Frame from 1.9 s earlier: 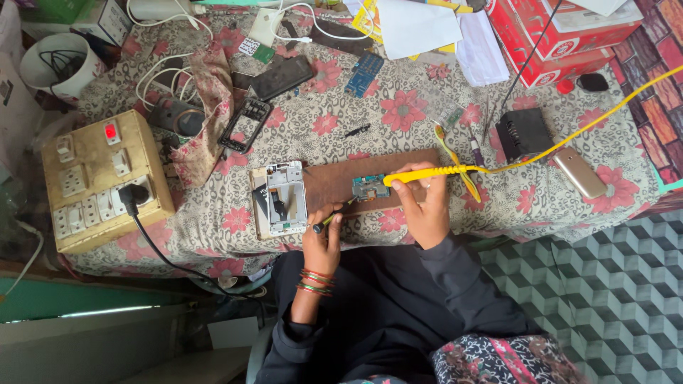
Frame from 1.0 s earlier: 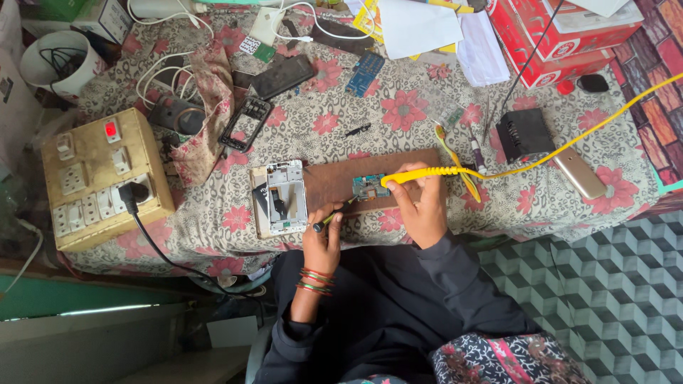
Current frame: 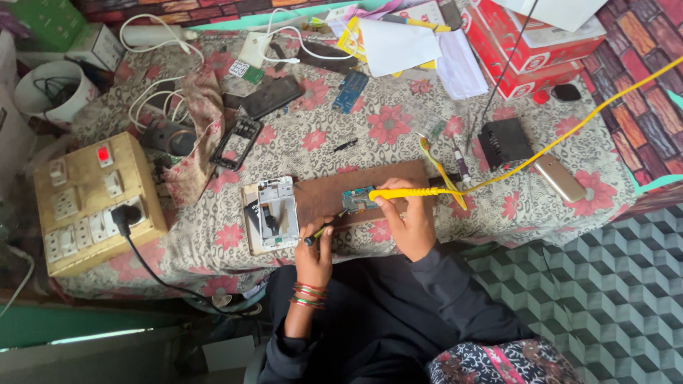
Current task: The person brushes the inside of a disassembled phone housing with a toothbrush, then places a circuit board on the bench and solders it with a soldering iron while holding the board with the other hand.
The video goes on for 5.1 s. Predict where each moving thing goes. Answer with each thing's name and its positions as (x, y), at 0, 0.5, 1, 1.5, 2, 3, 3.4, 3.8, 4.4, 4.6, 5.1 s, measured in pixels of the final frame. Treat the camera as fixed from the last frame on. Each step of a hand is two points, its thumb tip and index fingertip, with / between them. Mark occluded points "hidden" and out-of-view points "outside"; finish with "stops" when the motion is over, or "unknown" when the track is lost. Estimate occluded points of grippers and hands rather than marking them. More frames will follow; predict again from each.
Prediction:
yellow soldering iron: (406, 193) (411, 197) (415, 204) (413, 200) (415, 197) (412, 198) (418, 199) (419, 199) (406, 191) (407, 192) (413, 187)
right hand: (379, 199)/(390, 188) (388, 204)/(402, 191) (395, 210)/(410, 197) (394, 209)/(408, 192) (396, 207)/(412, 190) (394, 208)/(410, 190) (399, 208)/(415, 191) (400, 209)/(417, 192) (386, 201)/(399, 185) (387, 201)/(400, 187) (393, 195)/(406, 182)

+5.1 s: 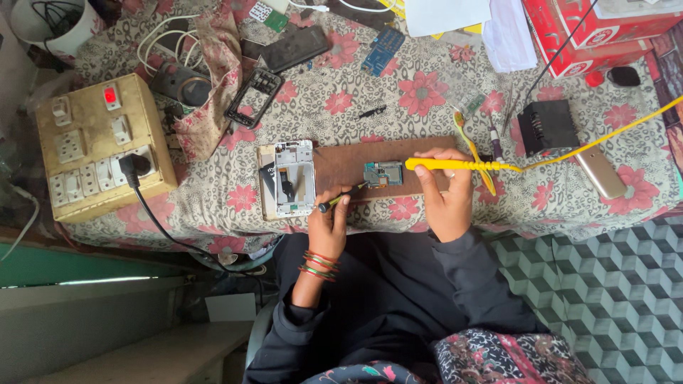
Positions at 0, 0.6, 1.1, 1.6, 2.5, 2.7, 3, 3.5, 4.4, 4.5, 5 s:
yellow soldering iron: (442, 164) (449, 162) (449, 162) (440, 163) (434, 158) (435, 159) (433, 157) (427, 161) (424, 163) (426, 161) (430, 159)
right hand: (418, 170)/(436, 157) (426, 168)/(444, 155) (424, 168)/(442, 155) (416, 171)/(433, 156) (411, 166)/(427, 151) (412, 164)/(427, 152) (409, 164)/(424, 151) (402, 166)/(415, 155) (399, 169)/(413, 156) (400, 168)/(415, 156) (407, 164)/(423, 154)

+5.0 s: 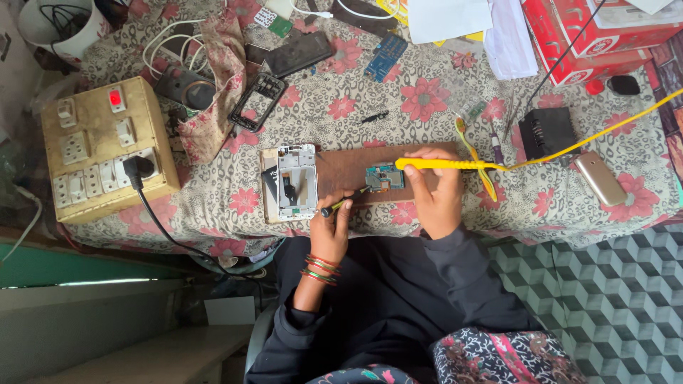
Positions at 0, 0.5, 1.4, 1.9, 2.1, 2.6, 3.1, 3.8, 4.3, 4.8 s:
yellow soldering iron: (432, 164) (452, 166) (458, 168) (461, 166) (459, 168) (463, 167) (461, 168) stops
right hand: (409, 168)/(425, 158) (428, 171)/(447, 159) (435, 172)/(454, 158) (436, 171)/(454, 158) (436, 172)/(455, 159) (439, 172)/(458, 159) (437, 173)/(455, 160) stops

